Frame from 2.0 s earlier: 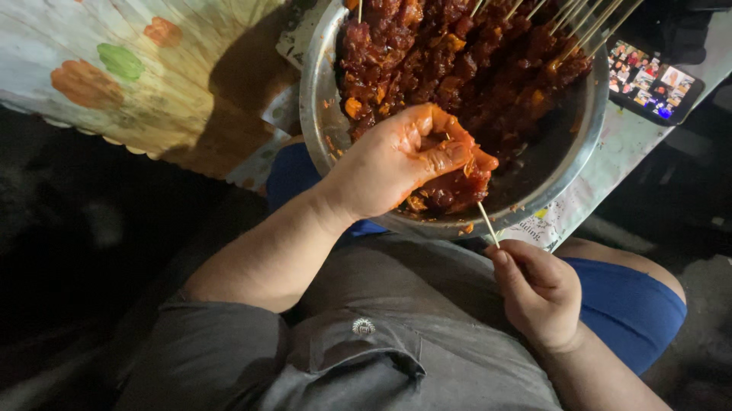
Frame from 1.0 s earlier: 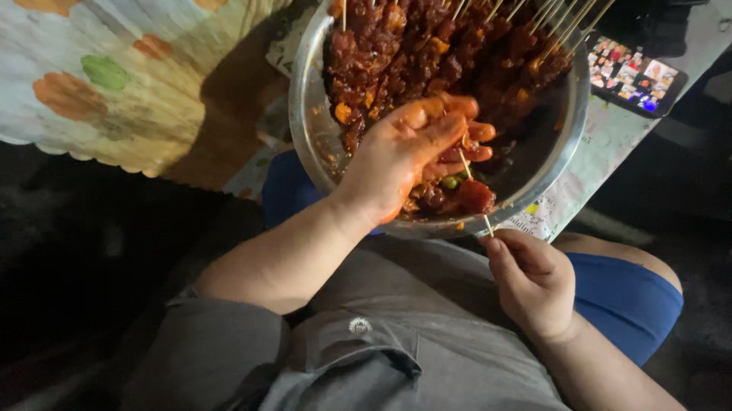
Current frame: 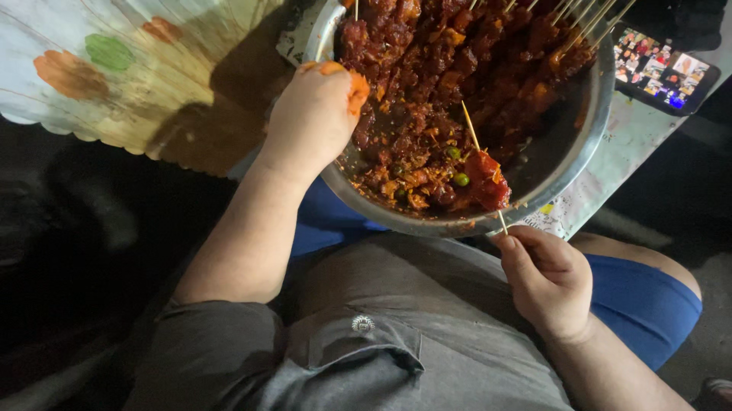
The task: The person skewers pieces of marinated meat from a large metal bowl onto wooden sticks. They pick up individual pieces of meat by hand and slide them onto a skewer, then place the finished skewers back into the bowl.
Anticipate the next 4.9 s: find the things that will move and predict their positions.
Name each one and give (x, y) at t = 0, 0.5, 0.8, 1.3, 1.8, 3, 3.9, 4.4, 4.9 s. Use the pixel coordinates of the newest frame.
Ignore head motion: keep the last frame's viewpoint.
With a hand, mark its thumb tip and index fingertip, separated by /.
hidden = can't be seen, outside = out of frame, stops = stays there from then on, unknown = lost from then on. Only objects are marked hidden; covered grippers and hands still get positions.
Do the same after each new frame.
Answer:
wooden skewer with marinated meat: (489, 183) (488, 181) (491, 184) (491, 179) (470, 189) (483, 190) (499, 174) stops
marinated meat chunk: (489, 185) (488, 186) (492, 188) (491, 183) (473, 193) (487, 201) (502, 189) stops
small marinated meat piece: hidden hidden hidden (402, 120) (424, 105) (455, 139) (489, 138) stops
left hand: (357, 98)/(360, 92) (360, 138)/(359, 139) (360, 139)/(360, 136) (418, 121)/(425, 111) (422, 90)/(436, 93) (453, 129)/(464, 133) (361, 108)/(365, 109) (375, 125)/(376, 126) (407, 103)/(417, 93)

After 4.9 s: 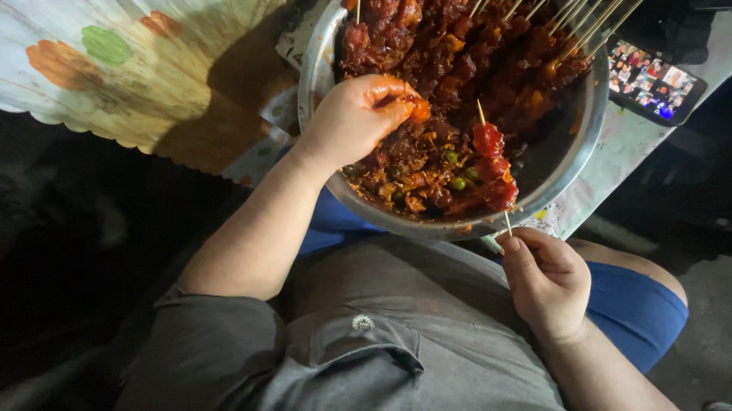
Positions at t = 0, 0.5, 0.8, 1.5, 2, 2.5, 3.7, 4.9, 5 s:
wooden skewer with marinated meat: (499, 178) (488, 181) (487, 181) (485, 179) (466, 182) (470, 182) (460, 185) (485, 164) (481, 165)
marinated meat chunk: (500, 192) (492, 193) (490, 193) (489, 192) (473, 198) (477, 198) (472, 204) hidden hidden
small marinated meat piece: (488, 140) (476, 144) (475, 145) (473, 144) (454, 153) (461, 158) (453, 157) hidden hidden
orange-red marinated meat piece: (416, 110) (425, 108) (424, 98) (408, 80) (419, 79) (438, 97) (432, 105) (475, 84) (466, 89)
left hand: (408, 106)/(417, 96) (418, 104)/(428, 88) (421, 104)/(433, 88) (407, 91)/(419, 83) (418, 94)/(434, 79) (436, 113)/(451, 97) (440, 108)/(446, 97) (496, 181)/(507, 164) (495, 177)/(506, 154)
right hand: (513, 244)/(505, 239) (505, 245)/(498, 239) (506, 244)/(496, 238) (503, 244)/(494, 236) (492, 249)/(483, 241) (493, 248)/(484, 239) (490, 253)/(482, 246) (491, 236)/(485, 227) (491, 236)/(485, 226)

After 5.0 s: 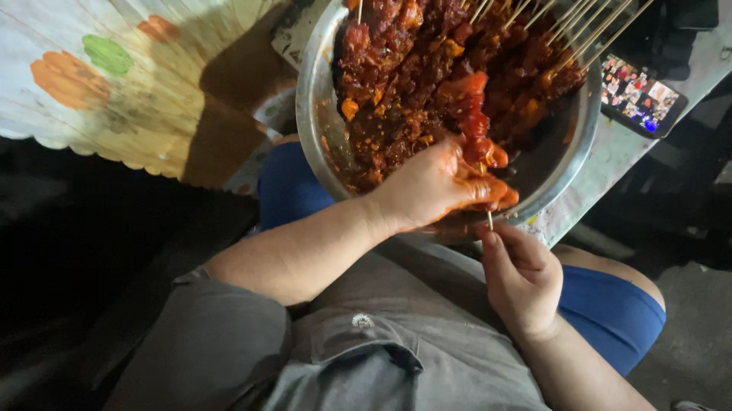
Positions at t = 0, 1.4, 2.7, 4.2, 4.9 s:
wooden skewer with marinated meat: (482, 167) (463, 180) (473, 186) (488, 170) (480, 188)
orange-red marinated meat piece: (468, 90) (437, 112) (455, 123) (477, 104) hidden
left hand: (497, 180)/(508, 157) (429, 86)/(442, 84) (457, 126)/(474, 135) (498, 204)/(514, 149) (463, 161)/(468, 161)
right hand: (489, 238)/(483, 227) (486, 248)/(479, 240) (489, 252)/(485, 242) (495, 240)/(488, 233) (544, 259)/(489, 259)

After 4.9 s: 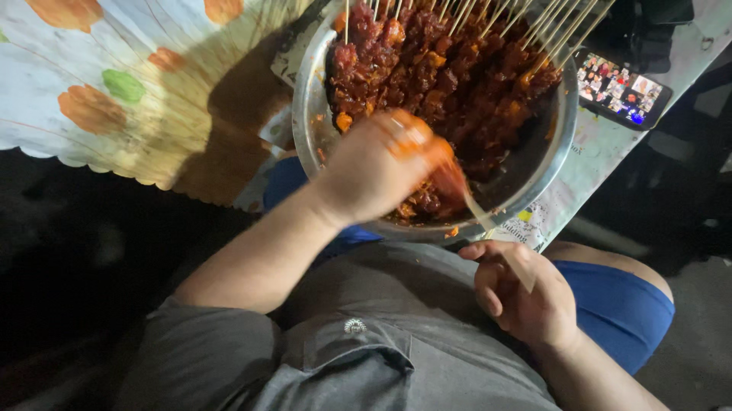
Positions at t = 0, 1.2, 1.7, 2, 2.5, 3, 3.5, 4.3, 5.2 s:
left hand: (436, 162)/(442, 162) (439, 170)/(414, 154) (429, 166)/(409, 154) (427, 164)/(410, 154) (424, 165)/(410, 153) (423, 163)/(411, 154) (431, 148)/(418, 139) (438, 184)/(420, 126) (386, 148)/(393, 119)
right hand: (522, 250)/(472, 254) (543, 251)/(534, 242) (541, 211)/(545, 211) (540, 190)/(543, 191) (525, 177)/(528, 181) (519, 188)/(526, 187) (559, 180)/(552, 181) (558, 189)/(566, 178) (564, 193)/(566, 183)

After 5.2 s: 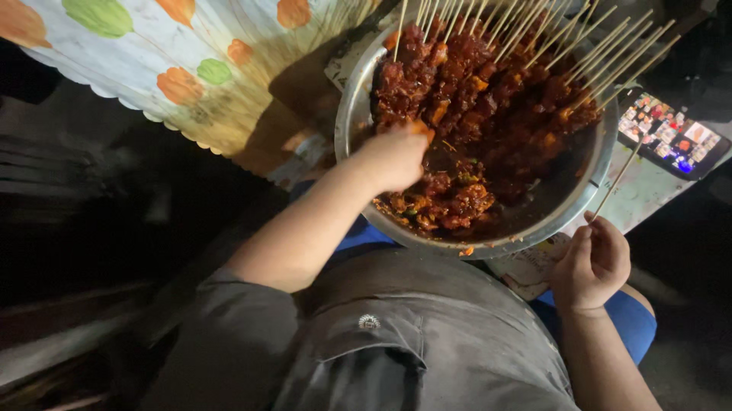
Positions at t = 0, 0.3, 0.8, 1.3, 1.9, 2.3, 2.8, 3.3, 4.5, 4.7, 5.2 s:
bare wooden skewer: (615, 184) (617, 184) (614, 187) (613, 186) (614, 189) (616, 190) (615, 185) (621, 188) (638, 241) (542, 228) (557, 210)
left hand: (415, 161)/(426, 135) (406, 176)/(417, 176) (377, 144)/(378, 142) (414, 218)/(420, 159) (459, 228)/(497, 198) (465, 191)/(473, 152) (403, 171)/(401, 141) (429, 209)/(432, 173) (471, 180)/(473, 180) (472, 182)/(468, 184) (475, 169)/(486, 162)
right hand: (585, 230)/(589, 220) (587, 229)/(590, 221) (587, 230)/(589, 226) (588, 228)/(591, 221) (588, 228)/(591, 222) (588, 231)/(592, 223) (590, 228)/(589, 224) (592, 230)/(594, 222) (630, 291)/(610, 287) (552, 287)/(535, 281) (548, 262)/(538, 249)

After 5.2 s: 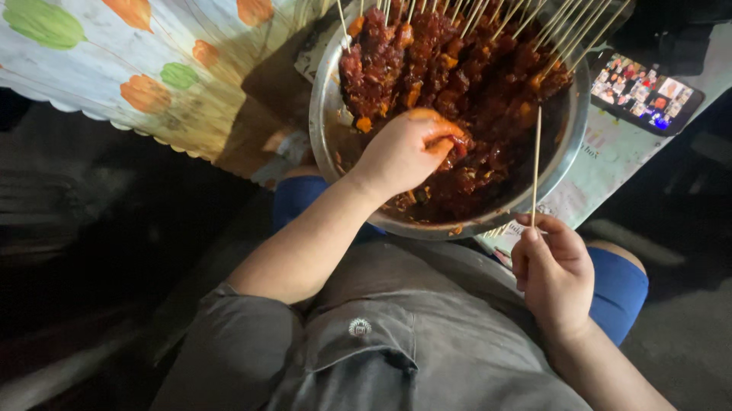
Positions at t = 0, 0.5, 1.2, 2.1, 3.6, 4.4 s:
bare wooden skewer: (535, 178) (509, 181) (490, 185) (470, 194) (477, 195) (478, 197)
dark red marinated meat piece: (457, 145) (447, 124) (440, 119) (444, 131) (459, 156) (464, 158)
left hand: (449, 146)/(459, 137) (450, 140)/(457, 116) (446, 124)/(452, 115) (450, 132)/(458, 129) (450, 135)/(462, 134) (455, 137)/(466, 140)
right hand: (531, 231)/(521, 220) (516, 238)/(504, 228) (505, 242)/(499, 234) (489, 246)/(484, 237) stops

